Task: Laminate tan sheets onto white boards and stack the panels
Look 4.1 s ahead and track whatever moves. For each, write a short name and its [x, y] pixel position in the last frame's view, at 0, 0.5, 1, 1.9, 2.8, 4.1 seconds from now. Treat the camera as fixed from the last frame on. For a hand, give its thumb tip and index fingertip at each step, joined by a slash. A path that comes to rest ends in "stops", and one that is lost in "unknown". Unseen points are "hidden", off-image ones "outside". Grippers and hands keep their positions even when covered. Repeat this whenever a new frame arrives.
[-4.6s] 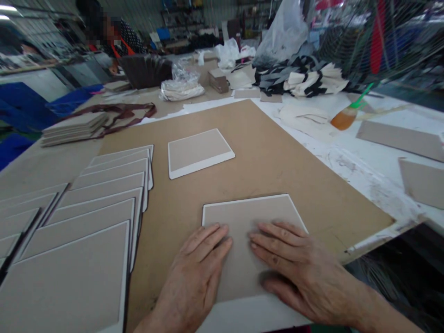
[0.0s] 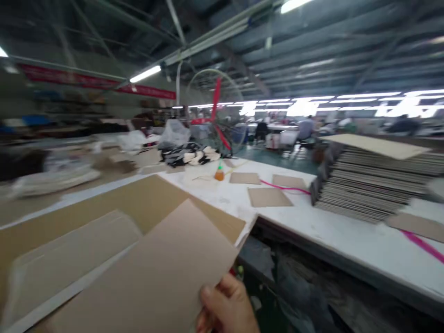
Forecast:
tan sheet: [156, 282] [197, 259] outside [164, 314] [164, 312] [166, 306]
right hand: [207, 289]/[198, 292] [245, 264]/[230, 250] [214, 282]/[213, 271] [196, 268]/[199, 260] [198, 267]/[200, 259] [199, 260]/[204, 257]

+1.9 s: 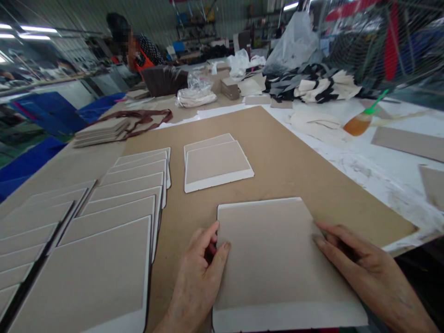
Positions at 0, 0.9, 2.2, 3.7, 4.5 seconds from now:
tan sheet: [274, 256] [270, 249] [273, 247] [286, 260] [254, 192]
white board: [288, 316] [288, 316] [288, 316] [292, 289] [267, 224]
left hand: [226, 242]/[222, 225] [225, 239]/[220, 221] [234, 245]/[224, 220] [259, 304]/[243, 242] [238, 278]/[190, 236]
right hand: [318, 240]/[312, 227] [313, 236]/[310, 225] [317, 230]/[313, 225] [301, 209]/[297, 203] [275, 147]/[276, 141]

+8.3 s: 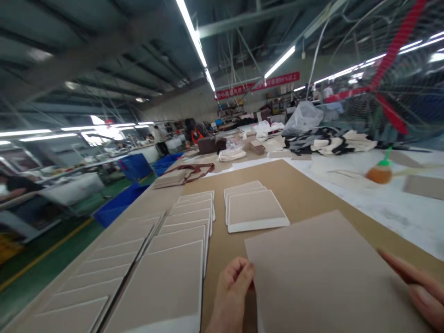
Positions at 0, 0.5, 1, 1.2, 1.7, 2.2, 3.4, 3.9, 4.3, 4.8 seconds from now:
tan sheet: [323, 282] [292, 253] [298, 298] [301, 301] [307, 283] [302, 278] [302, 276] [301, 278] [301, 269] [308, 282]
white board: [312, 310] [312, 310] [312, 310] [312, 310] [312, 310] [312, 310] [312, 310] [312, 310] [312, 310] outside
left hand: [252, 262]/[252, 279] [244, 264]/[240, 277] [247, 262]/[243, 257] [248, 266]/[247, 258] [258, 261]/[258, 247] [258, 258]/[258, 247] [259, 259]/[257, 247] [258, 259]/[253, 239] [288, 317]/[283, 266] unknown

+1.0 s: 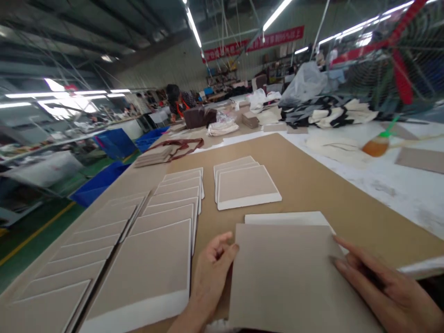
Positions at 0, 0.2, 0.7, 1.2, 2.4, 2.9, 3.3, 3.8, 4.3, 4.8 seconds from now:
tan sheet: [291, 276] [295, 279] [300, 260] [295, 256] [296, 254] [294, 255] [295, 248] [300, 256] [302, 254] [295, 212]
white board: [286, 219] [286, 219] [286, 219] [286, 219] [286, 219] [286, 219] [286, 219] [317, 306] [318, 307] [313, 252]
left hand: [239, 244]/[235, 237] [240, 247]/[239, 238] [251, 241]/[252, 226] [251, 238]/[252, 226] [252, 238]/[250, 226] [251, 238]/[246, 219] [279, 292]/[277, 244] unknown
right hand: [343, 265]/[338, 244] [333, 258]/[326, 240] [333, 236]/[333, 227] [329, 234]/[329, 227] [325, 229]/[324, 225] [328, 231]/[326, 226] [296, 302]/[280, 249] [323, 220]/[318, 214] [323, 213]/[324, 209] [303, 176]/[307, 168]

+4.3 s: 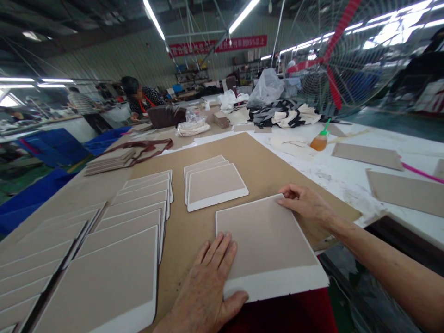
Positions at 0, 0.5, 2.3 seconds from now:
tan sheet: [264, 240] [258, 204] [267, 159]
white board: [276, 282] [272, 236] [281, 169]
white board: hidden [280, 260] [275, 246]
left hand: [241, 295]/[237, 246] [235, 288]/[208, 236] [235, 276]/[240, 269]
right hand: [279, 201]/[280, 199] [262, 171]/[265, 164] [255, 155]/[256, 158]

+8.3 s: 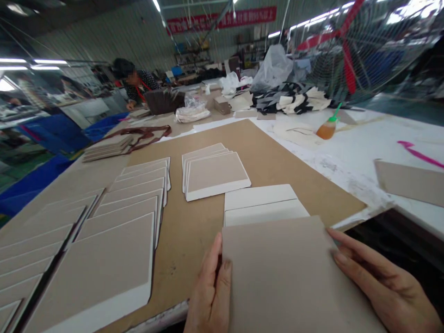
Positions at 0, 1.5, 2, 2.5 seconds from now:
tan sheet: [288, 277] [275, 243] [277, 245] [272, 240]
left hand: [224, 261]/[217, 235] [233, 230]/[233, 219] stops
right hand: [337, 254]/[329, 235] [307, 222]/[306, 216] [308, 226]/[308, 217] [305, 219]/[300, 212]

